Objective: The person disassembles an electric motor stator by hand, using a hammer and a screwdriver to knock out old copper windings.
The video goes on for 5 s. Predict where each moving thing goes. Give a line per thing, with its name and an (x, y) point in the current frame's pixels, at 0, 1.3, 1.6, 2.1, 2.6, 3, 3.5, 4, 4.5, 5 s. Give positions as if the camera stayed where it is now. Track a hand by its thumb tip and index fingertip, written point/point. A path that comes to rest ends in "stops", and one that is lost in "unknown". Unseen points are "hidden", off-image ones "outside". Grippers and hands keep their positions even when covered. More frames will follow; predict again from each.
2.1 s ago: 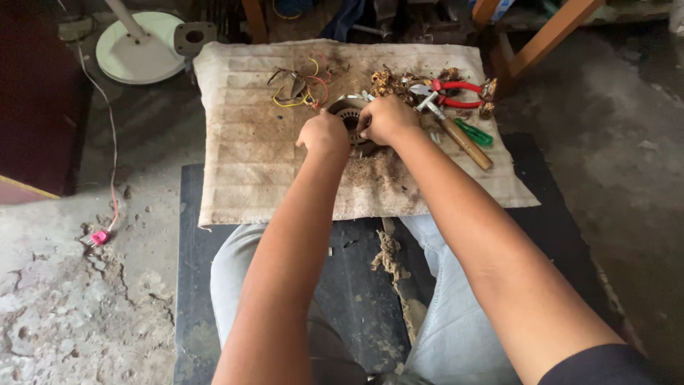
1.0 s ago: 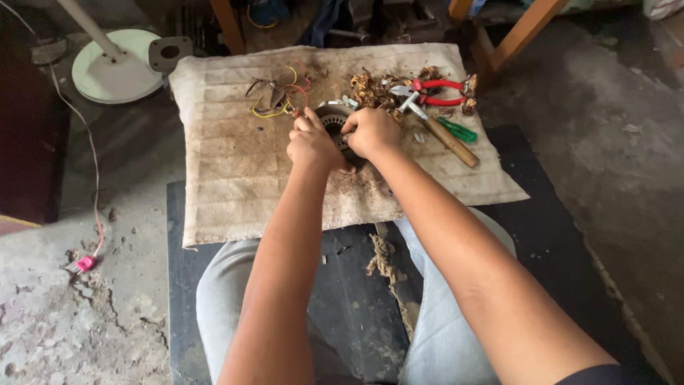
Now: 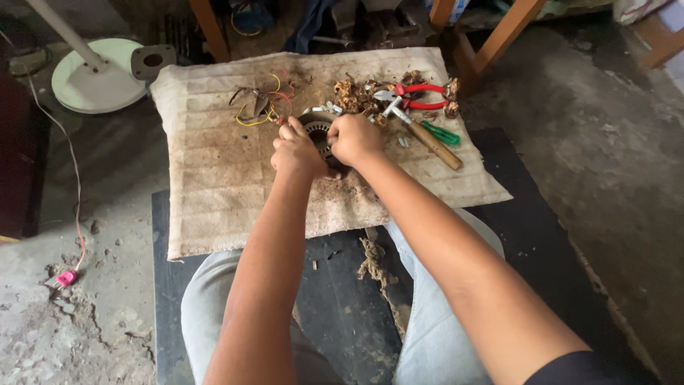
green-handled screwdriver: (435, 132) (435, 132) (435, 132) (435, 132) (435, 132) (430, 118) (424, 102) (368, 93) (338, 124) (340, 78)
right hand: (334, 141)/(330, 138) (332, 138)/(329, 134) (329, 147)/(319, 143) (331, 144)/(320, 143) (348, 114)/(351, 105) (421, 118)/(422, 108) (432, 98)/(437, 96) (357, 97)/(365, 80) (320, 144)/(330, 125) (326, 59)/(329, 87)

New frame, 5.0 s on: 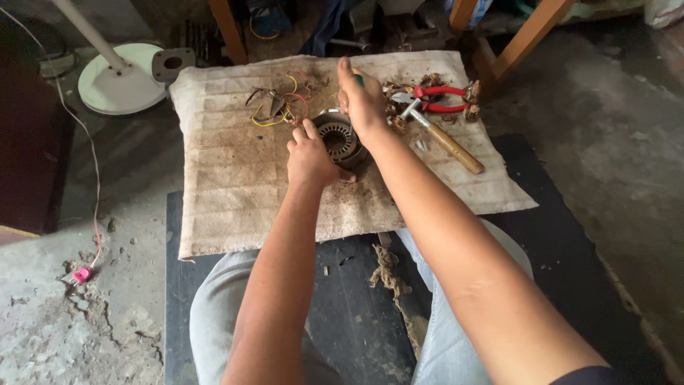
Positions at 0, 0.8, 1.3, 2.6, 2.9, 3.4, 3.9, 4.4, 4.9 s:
green-handled screwdriver: (358, 82) (356, 85) (355, 87) (356, 94) (352, 118) (373, 121) (394, 124) (415, 127) (415, 127)
left hand: (352, 182)/(300, 119) (350, 182)/(299, 118) (349, 180)/(300, 119) (349, 172)/(302, 118) (351, 184)/(302, 119) (352, 183)/(298, 119) (350, 184)/(300, 119) (353, 185)/(301, 119) (331, 153)/(310, 121)
right hand: (344, 63)/(347, 91) (341, 71)/(346, 91) (347, 68)/(340, 82) (351, 78)/(343, 87) (336, 77)/(352, 97) (330, 57)/(341, 85) (403, 10)/(408, 10) (356, 124)/(358, 107) (361, 127)/(362, 115)

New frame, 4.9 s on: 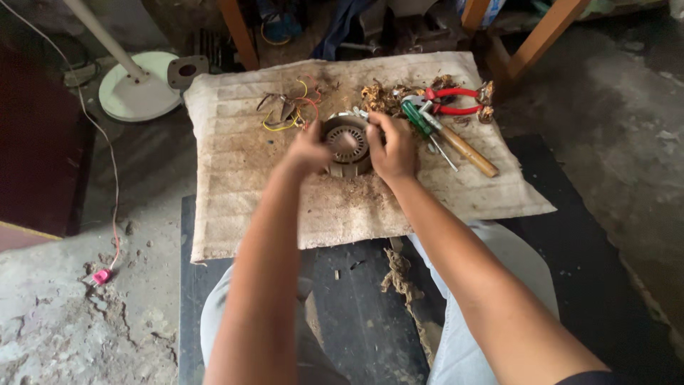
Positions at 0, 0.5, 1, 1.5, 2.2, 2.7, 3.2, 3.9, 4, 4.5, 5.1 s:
brown piece of sandpaper: (286, 109) (285, 108) (296, 98) (361, 131) (356, 154) hidden hidden hidden hidden hidden hidden
left hand: (341, 152)/(321, 121) (292, 130)/(289, 105) (291, 106)/(292, 92) (353, 147)/(359, 139) (359, 181)/(325, 107) (359, 183)/(325, 110) stops
right hand: (371, 126)/(372, 114) (370, 127)/(371, 120) (367, 131)/(370, 120) (366, 143)/(363, 134) (351, 153)/(355, 151) (358, 135)/(365, 140) (359, 142)/(365, 146) (356, 149)/(363, 141) (357, 151)/(364, 143) (358, 125)/(366, 126) (362, 140)/(361, 138)

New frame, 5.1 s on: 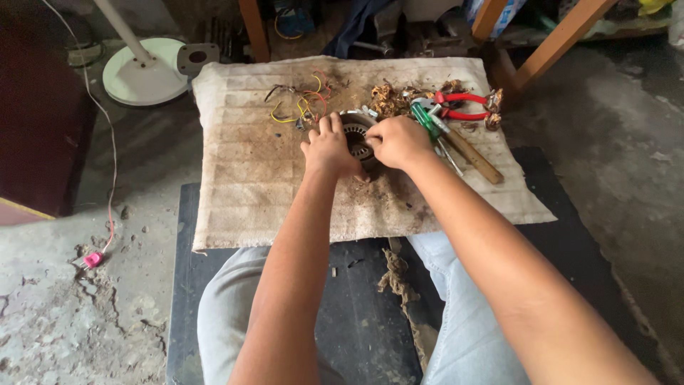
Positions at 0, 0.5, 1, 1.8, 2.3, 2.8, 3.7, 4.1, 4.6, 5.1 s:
right hand: (369, 143)/(368, 140) (369, 139)/(373, 140) (362, 147)/(364, 145) (368, 130)/(364, 129) (373, 138)/(366, 136) (372, 141)/(364, 138) (370, 132)/(364, 128) stops

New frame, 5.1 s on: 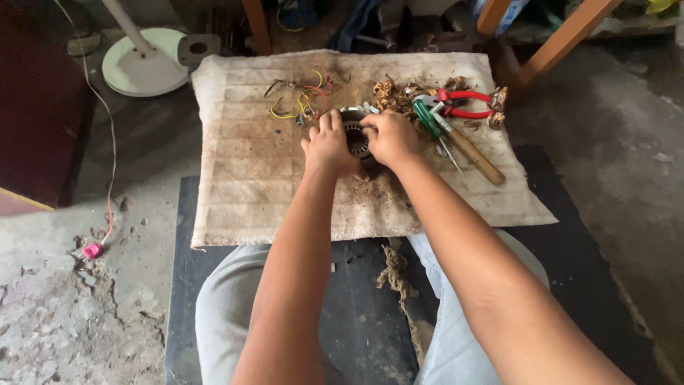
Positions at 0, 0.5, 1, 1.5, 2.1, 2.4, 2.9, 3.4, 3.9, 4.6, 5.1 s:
wooden-handled hammer: (463, 143) (463, 143) (463, 143) (463, 143) (463, 143) (463, 143) (463, 143) (463, 143) (455, 133) (396, 142) (397, 134)
right hand: (366, 126)/(363, 121) (365, 128)/(363, 124) (367, 127)/(365, 124) (368, 130)/(362, 127) (363, 128)/(357, 120) (372, 139)/(364, 134) (364, 126)/(356, 118) (381, 112)/(382, 108) (452, 146)/(461, 137) (393, 132)/(406, 152) (392, 118)/(402, 145)

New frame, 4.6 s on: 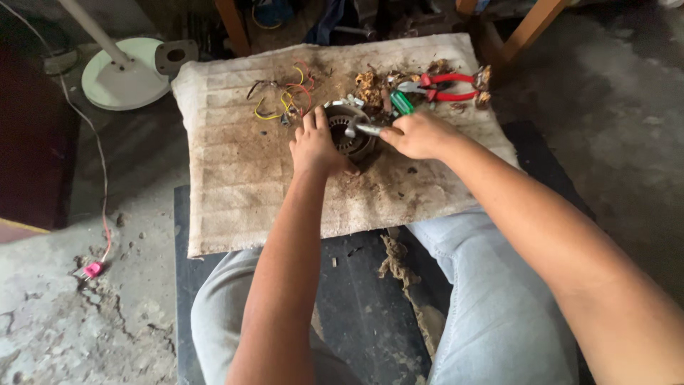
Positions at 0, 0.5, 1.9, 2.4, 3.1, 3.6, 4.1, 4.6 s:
wooden-handled hammer: (385, 133) (385, 125) (387, 116) (382, 111) (380, 119) (396, 114) (350, 104) (315, 112)
left hand: (353, 173)/(313, 104) (357, 174)/(315, 105) (357, 173)/(315, 105) (354, 172)/(311, 105) (356, 173)/(314, 100) (430, 162)/(394, 140) (362, 122)/(343, 121) (330, 129)/(309, 144)
right hand: (382, 124)/(396, 142) (379, 110)/(393, 136) (394, 107)/(400, 128) (373, 142)/(383, 120) (375, 123)/(377, 123) (406, 111)/(398, 114) (379, 126)/(376, 118) (375, 126)/(376, 117)

